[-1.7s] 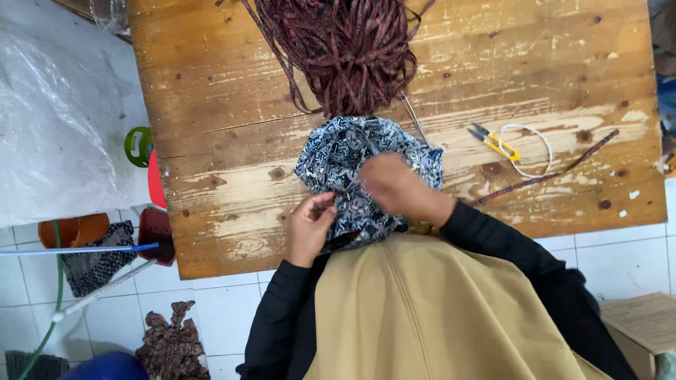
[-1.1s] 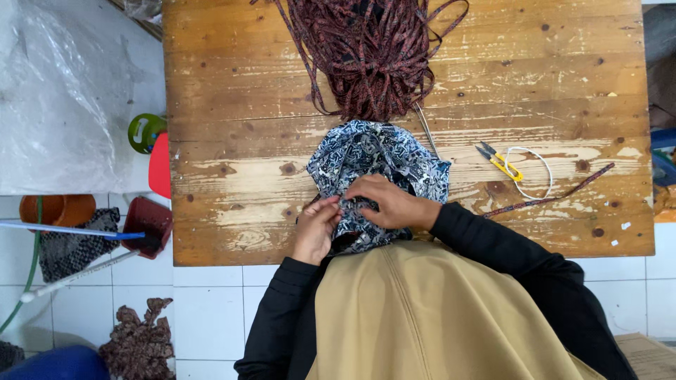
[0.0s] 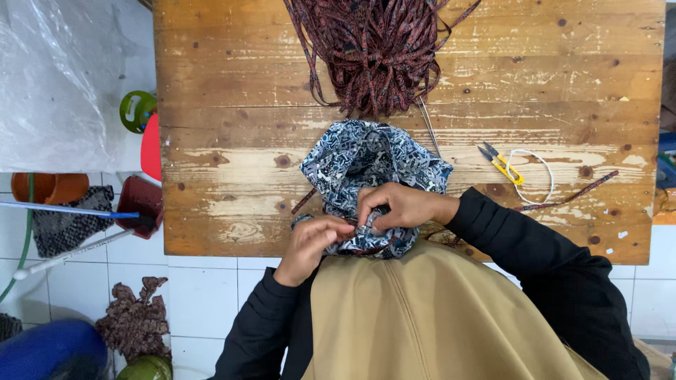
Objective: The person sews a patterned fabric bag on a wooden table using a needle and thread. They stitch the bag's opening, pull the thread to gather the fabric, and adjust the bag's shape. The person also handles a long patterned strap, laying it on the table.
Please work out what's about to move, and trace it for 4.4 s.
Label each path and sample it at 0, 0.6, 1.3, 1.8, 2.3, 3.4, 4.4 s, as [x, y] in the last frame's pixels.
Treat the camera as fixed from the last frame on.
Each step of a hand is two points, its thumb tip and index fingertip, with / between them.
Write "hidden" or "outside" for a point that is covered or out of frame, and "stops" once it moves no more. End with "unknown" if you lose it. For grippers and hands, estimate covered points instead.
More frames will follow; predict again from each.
maroon patterned drawstring: [306, 201] [335, 206] [218, 220] [254, 223] stops
left hand: [341, 236]/[351, 230] [311, 193]/[300, 192] [53, 243]/[37, 249] [348, 213]/[351, 212] [361, 225]/[359, 224] [333, 198]/[341, 193] [347, 213]/[343, 196]
right hand: [374, 234]/[363, 227] [365, 227]/[357, 219] [371, 225]/[357, 211] [375, 217]/[362, 207] [372, 228]/[372, 223] [364, 218]/[356, 193] [383, 200]/[381, 187]

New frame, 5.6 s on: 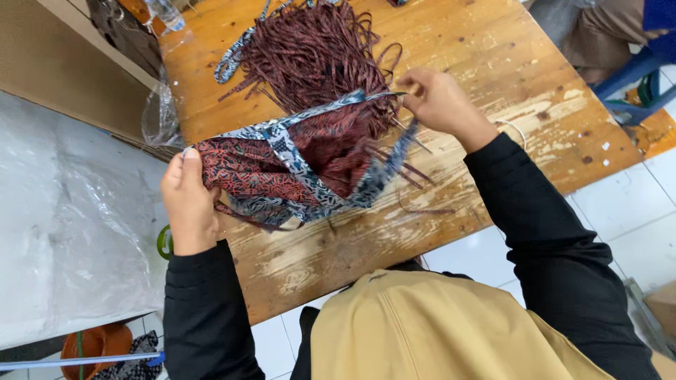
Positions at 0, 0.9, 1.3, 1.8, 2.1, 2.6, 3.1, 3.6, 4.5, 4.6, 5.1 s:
blue patterned fabric bag: [296, 164] [298, 216] [294, 215] [301, 211] [288, 212] [250, 171] [247, 167] [238, 183] [162, 182] stops
maroon patterned drawstring: [414, 190] [342, 166] [334, 172] hidden hidden hidden hidden hidden [407, 179] [394, 172] hidden
maroon patterned drawstring: [248, 220] [194, 265] [202, 288] [235, 289] [257, 290] [243, 273] [222, 248] [183, 202] [60, 237] [53, 257] [54, 237]
left hand: [191, 151]/[205, 156] [183, 270]/[182, 263] [196, 296]/[199, 285] [280, 288]/[243, 240] [222, 255]/[221, 244] [70, 222]/[67, 208] [152, 127]/[158, 103] [108, 126]/[139, 126] outside outside [1, 138]/[5, 95]
right hand: [403, 100]/[402, 88] [352, 149]/[344, 152] [345, 174]/[347, 169] [325, 192]/[322, 162] [313, 154]/[305, 150] [348, 77]/[341, 63] [339, 156]/[322, 152] [315, 165]/[296, 151] [371, 152]/[366, 152] [376, 151]/[371, 144] [302, 174]/[266, 177]

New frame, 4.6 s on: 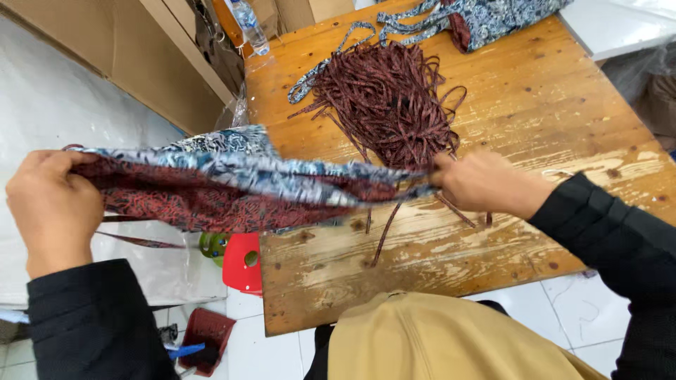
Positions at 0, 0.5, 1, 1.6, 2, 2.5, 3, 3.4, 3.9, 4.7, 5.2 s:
blue patterned fabric bag: [243, 188] [245, 190] [230, 213] [255, 181] [297, 168] [332, 167] [353, 150] [379, 150] [375, 125] [397, 144] [404, 144]
maroon patterned drawstring: [459, 214] hidden hidden hidden hidden [480, 147] [494, 131] [519, 96] [540, 89] [590, 118] [594, 105]
maroon patterned drawstring: [137, 239] [173, 224] [158, 237] [174, 247] [181, 251] [210, 234] [263, 242] [262, 217] [281, 193] [283, 200] [285, 204]
left hand: [62, 181]/[84, 162] [151, 132]/[165, 98] [112, 166]/[111, 120] [188, 160]/[183, 109] [144, 168]/[157, 164] [170, 159]/[166, 149] [210, 172]/[202, 177] [240, 164]/[241, 167] [209, 150]/[211, 131] [244, 168]/[255, 163] [232, 140]/[230, 126]
right hand: [440, 191]/[434, 184] [359, 201]/[324, 198] [346, 218]/[324, 206] [306, 235]/[315, 207] [458, 81]/[469, 74] [481, 79]/[484, 59] [495, 46]/[504, 34] [525, 29]/[529, 26] [559, 29]/[544, 20] [577, 55]/[571, 41] [627, 28]/[623, 8]

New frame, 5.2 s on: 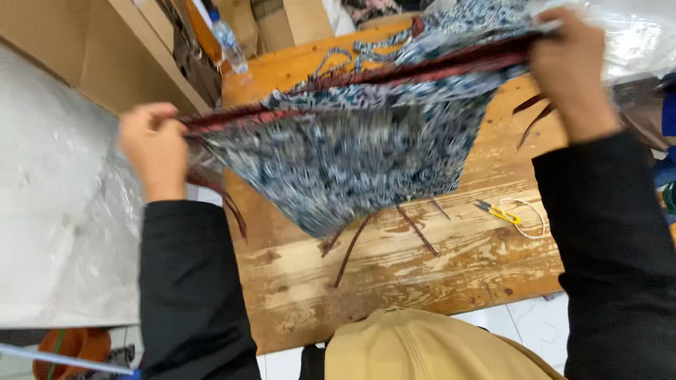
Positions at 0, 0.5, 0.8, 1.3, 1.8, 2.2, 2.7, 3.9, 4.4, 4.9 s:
blue patterned fabric bag: [354, 142] [364, 207] [362, 217] stops
maroon patterned drawstring: [531, 114] [488, 235] [533, 257] [522, 254] [523, 257] [530, 256] [534, 259] [523, 256] stops
maroon patterned drawstring: [222, 195] [254, 285] [258, 318] [251, 316] [235, 326] [240, 323] [257, 308] stops
left hand: [174, 128]/[171, 113] [285, 309]/[275, 285] [263, 324]/[265, 318] [261, 324]/[260, 301] [271, 304]/[272, 297] [269, 297]/[271, 295] [312, 265]/[313, 254] [446, 292]/[438, 266] [441, 293]/[435, 268] [438, 295]/[434, 270]
right hand: [556, 43]/[553, 24] [485, 264]/[476, 238] [527, 246]/[526, 240] [499, 245]/[496, 235] [481, 267]/[477, 257] [596, 243]/[590, 241] [618, 251]/[617, 245] [602, 244]/[598, 235] [608, 245]/[606, 236] [604, 263]/[610, 261]

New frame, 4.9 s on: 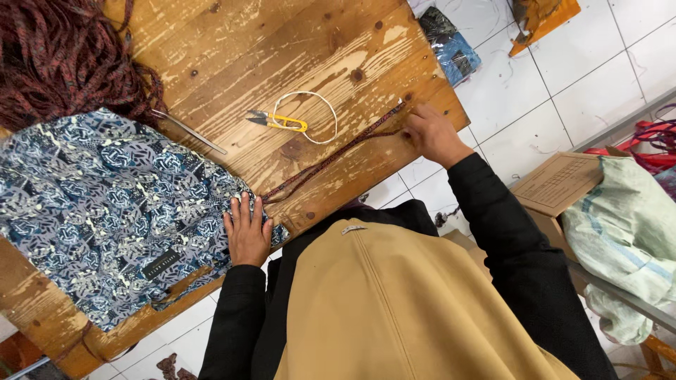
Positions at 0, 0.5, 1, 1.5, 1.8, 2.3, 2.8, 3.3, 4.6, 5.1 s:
maroon patterned drawstring: [336, 155] [333, 161] [338, 159] [339, 156] [344, 154] [343, 151] [339, 150] [339, 156] [331, 125] [319, 128]
left hand: [270, 220]/[258, 198] [269, 220]/[257, 198] [271, 218]/[260, 196] [269, 211]/[262, 193] [271, 208]/[266, 191] [269, 191]/[264, 185] [266, 193]/[263, 191] [267, 190]/[266, 189] [347, 107]/[348, 105] [317, 113]/[317, 100]
right hand: [408, 130]/[412, 127] [402, 113]/[396, 107] [410, 104]/[411, 101] [305, 195]/[286, 185] [296, 186]/[295, 181] [294, 171]/[292, 163] [272, 189]/[268, 186] [316, 171]/[316, 164] [373, 96]/[368, 85] [360, 87]/[358, 82]

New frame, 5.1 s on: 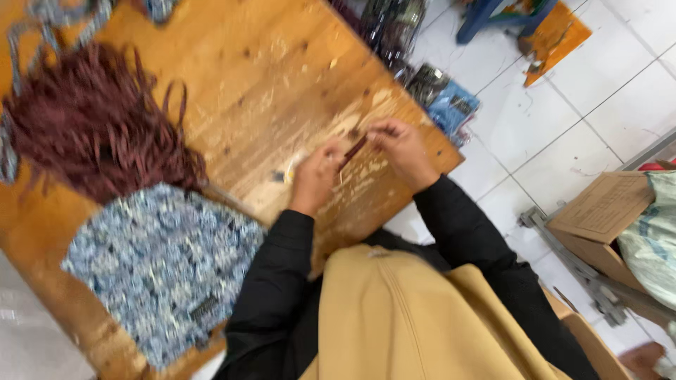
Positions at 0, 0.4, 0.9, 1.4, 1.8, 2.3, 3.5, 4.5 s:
maroon patterned drawstring: [338, 174] [344, 187] [348, 186] [346, 191] [349, 191] [348, 190] [332, 170] [332, 170]
maroon patterned drawstring: [142, 375] [142, 375] [142, 375] [142, 375] [142, 375] [142, 375] [142, 375] [158, 355]
left hand: [335, 163]/[335, 151] [306, 251]/[298, 231] [307, 249]/[301, 230] [300, 254]/[291, 236] [301, 255]/[292, 236] [302, 253]/[293, 234] [305, 234]/[292, 216] [185, 333]/[185, 325]
right hand: [371, 136]/[369, 133] [391, 135]/[391, 134] [400, 139]/[400, 137] [405, 138]/[405, 139] [409, 136]/[410, 134] [412, 148]/[416, 143] [340, 181]/[332, 173] [275, 219]/[274, 210]

